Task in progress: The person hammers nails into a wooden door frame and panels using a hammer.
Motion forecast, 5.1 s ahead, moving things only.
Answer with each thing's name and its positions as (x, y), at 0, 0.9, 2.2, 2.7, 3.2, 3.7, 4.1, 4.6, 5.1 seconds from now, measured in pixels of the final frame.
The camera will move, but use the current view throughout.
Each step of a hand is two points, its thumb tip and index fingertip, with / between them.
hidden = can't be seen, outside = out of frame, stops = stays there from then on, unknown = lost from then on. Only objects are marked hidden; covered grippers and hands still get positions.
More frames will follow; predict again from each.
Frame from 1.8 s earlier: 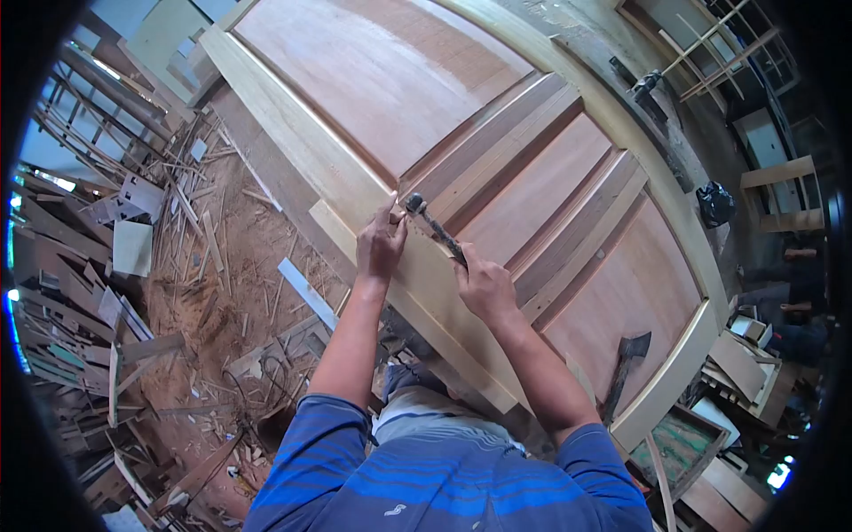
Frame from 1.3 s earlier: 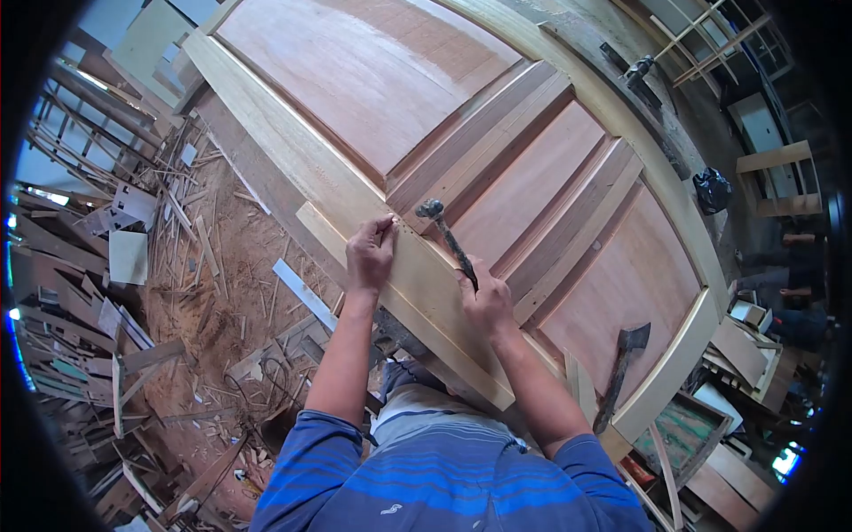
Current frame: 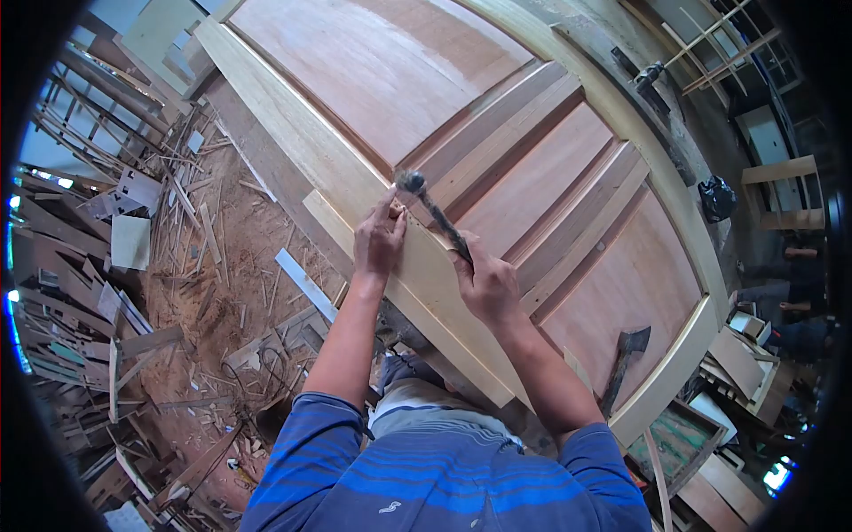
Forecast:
ball-peen hammer: (439, 217) (458, 242) (440, 236) (457, 248) (453, 246) (441, 240) (445, 245) (534, 308) (559, 332)
left hand: (403, 216)/(393, 185) (405, 216)/(401, 206) (409, 221)/(405, 200) (407, 226)/(406, 217) (410, 225)/(411, 213) (408, 227)/(402, 216) (407, 228)/(401, 206) (417, 244)/(416, 233) (514, 301)/(518, 294)
right hand: (453, 255)/(459, 235) (463, 270)/(470, 255) (458, 270)/(462, 253) (466, 280)/(473, 263) (464, 280)/(473, 260) (458, 279)/(468, 257) (455, 282)/(465, 266) (533, 343)/(540, 327) (556, 377)/(574, 361)

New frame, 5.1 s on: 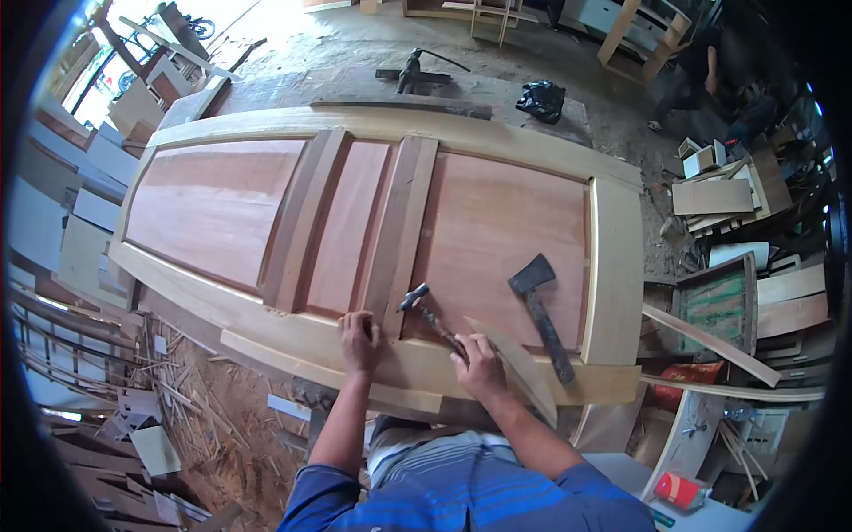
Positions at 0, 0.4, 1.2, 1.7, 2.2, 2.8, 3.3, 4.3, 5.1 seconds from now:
black plastic bag: (541, 101) (541, 101) (558, 99) (491, 202) (500, 200) (493, 214) (494, 219) stops
handful of small wooden nails: hidden hidden hidden hidden hidden hidden hidden (511, 240) (467, 275)
left hand: (374, 323)/(371, 316) (372, 319)/(368, 314) (371, 318)/(365, 312) (370, 317)/(364, 313) (366, 317)/(360, 314) (357, 313)/(353, 308) (361, 312)/(356, 311) (354, 310)/(351, 309) (337, 302)/(329, 298)
right hand: (453, 359)/(459, 336) (528, 141)/(529, 137) (570, 76)/(574, 72) (504, 198)/(492, 205) (498, 206)/(503, 194) (498, 227)/(498, 217) (507, 236)/(507, 229) (510, 235)/(510, 229) (474, 272)/(475, 270)

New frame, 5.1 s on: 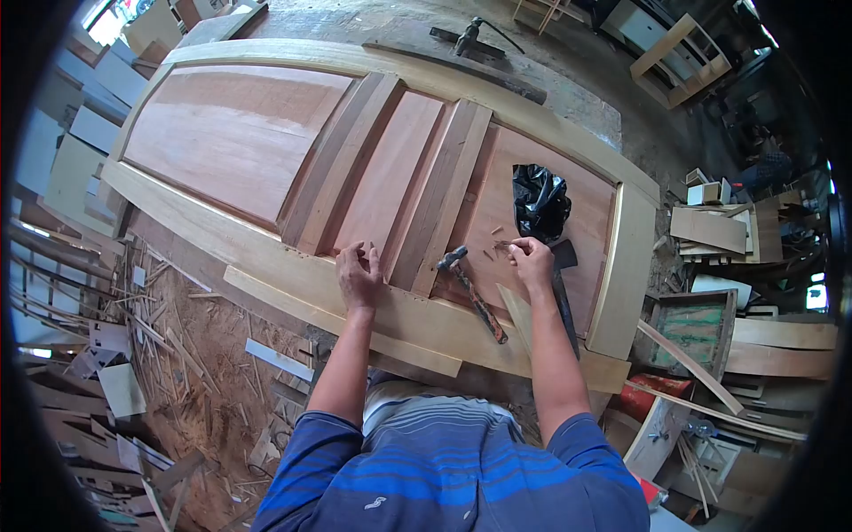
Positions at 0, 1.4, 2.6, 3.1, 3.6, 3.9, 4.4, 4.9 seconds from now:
ball-peen hammer: (473, 293) (476, 287) (433, 305) (429, 307) (430, 307) (438, 306) (424, 305) (429, 309)
left hand: (372, 250)/(363, 245) (390, 293)/(386, 286) (396, 297)/(386, 282) (396, 297)/(384, 283) (379, 303)/(372, 279) stops
right hand: (512, 244)/(512, 242) (495, 321)/(503, 301) (455, 333)/(461, 323) (453, 335)/(456, 324) (450, 336)/(455, 322) (452, 338)/(458, 327) (447, 330)/(453, 320) (449, 341)/(455, 331)

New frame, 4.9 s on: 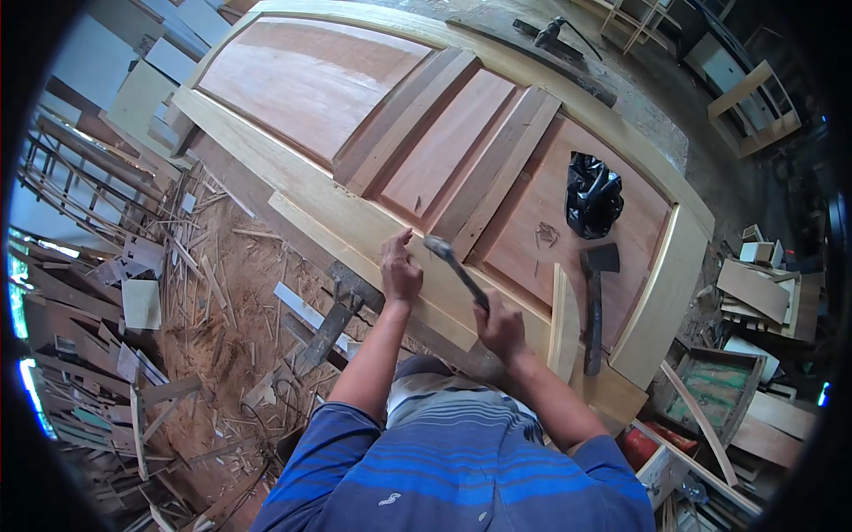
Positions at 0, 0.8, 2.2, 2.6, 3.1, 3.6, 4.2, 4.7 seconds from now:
ball-peen hammer: (459, 271) (464, 288) (503, 294) (502, 294) (484, 285) (478, 285) (499, 295) (469, 284)
left hand: (404, 255)/(409, 232) (411, 244)/(411, 228) (443, 261)/(440, 256) (444, 263)/(442, 257) (450, 269)/(447, 251) (447, 270)/(444, 249) (427, 266)/(432, 246) (423, 262)/(428, 241)
right hand: (470, 306)/(480, 300) (482, 319)/(493, 311) (509, 324)/(518, 328) (510, 325)/(518, 327) (497, 318)/(504, 313) (492, 316)/(501, 311) (498, 319)/(505, 314) (485, 312)/(497, 306)

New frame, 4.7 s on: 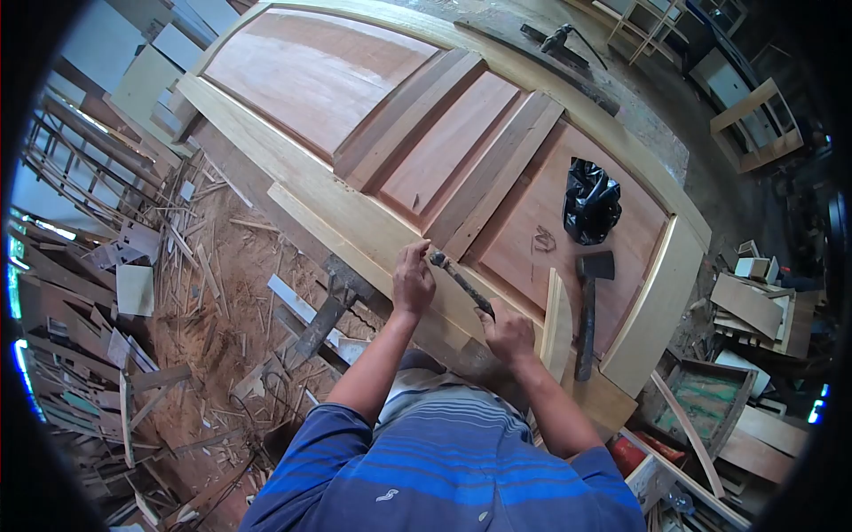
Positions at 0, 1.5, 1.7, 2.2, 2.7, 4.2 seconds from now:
ball-peen hammer: (463, 283) (532, 303) (540, 299) (558, 234) (622, 181) (594, 93)
left hand: (419, 260)/(425, 239) (515, 260)/(535, 247) (521, 252)/(533, 249) (523, 193)/(527, 188) (558, 92)/(557, 88) (563, 99)/(561, 87)
right hand: (478, 313)/(491, 307) (525, 332)/(529, 340) (530, 331)/(530, 338) (549, 258)/(547, 266) (609, 190)/(608, 198) (590, 118)/(603, 101)

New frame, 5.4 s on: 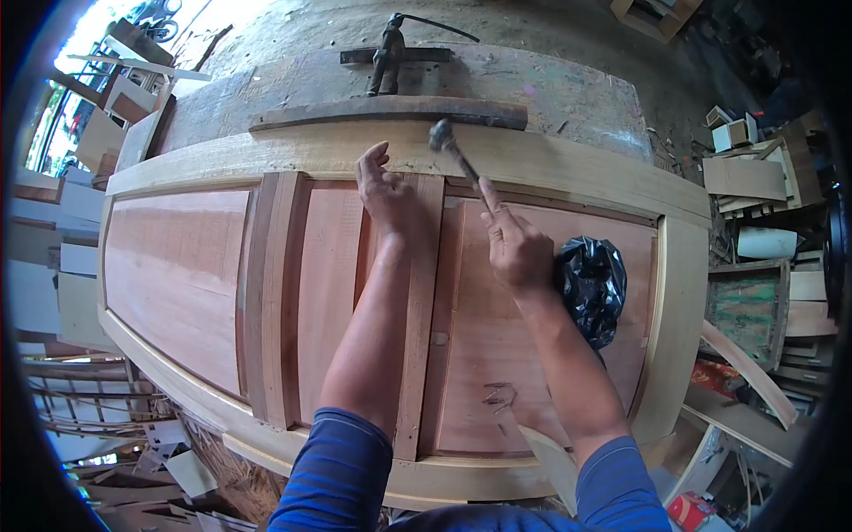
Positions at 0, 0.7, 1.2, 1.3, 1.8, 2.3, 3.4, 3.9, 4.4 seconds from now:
ball-peen hammer: (463, 164) (449, 151) (465, 179) (466, 180) (467, 176) stops
left hand: (382, 178)/(384, 143) (383, 180)/(383, 148) (465, 325)/(472, 315) (489, 393)/(496, 379) (494, 387)/(495, 380) (391, 160)/(389, 156) (396, 157)/(392, 154) (397, 158)/(392, 152) (402, 162)/(393, 147)

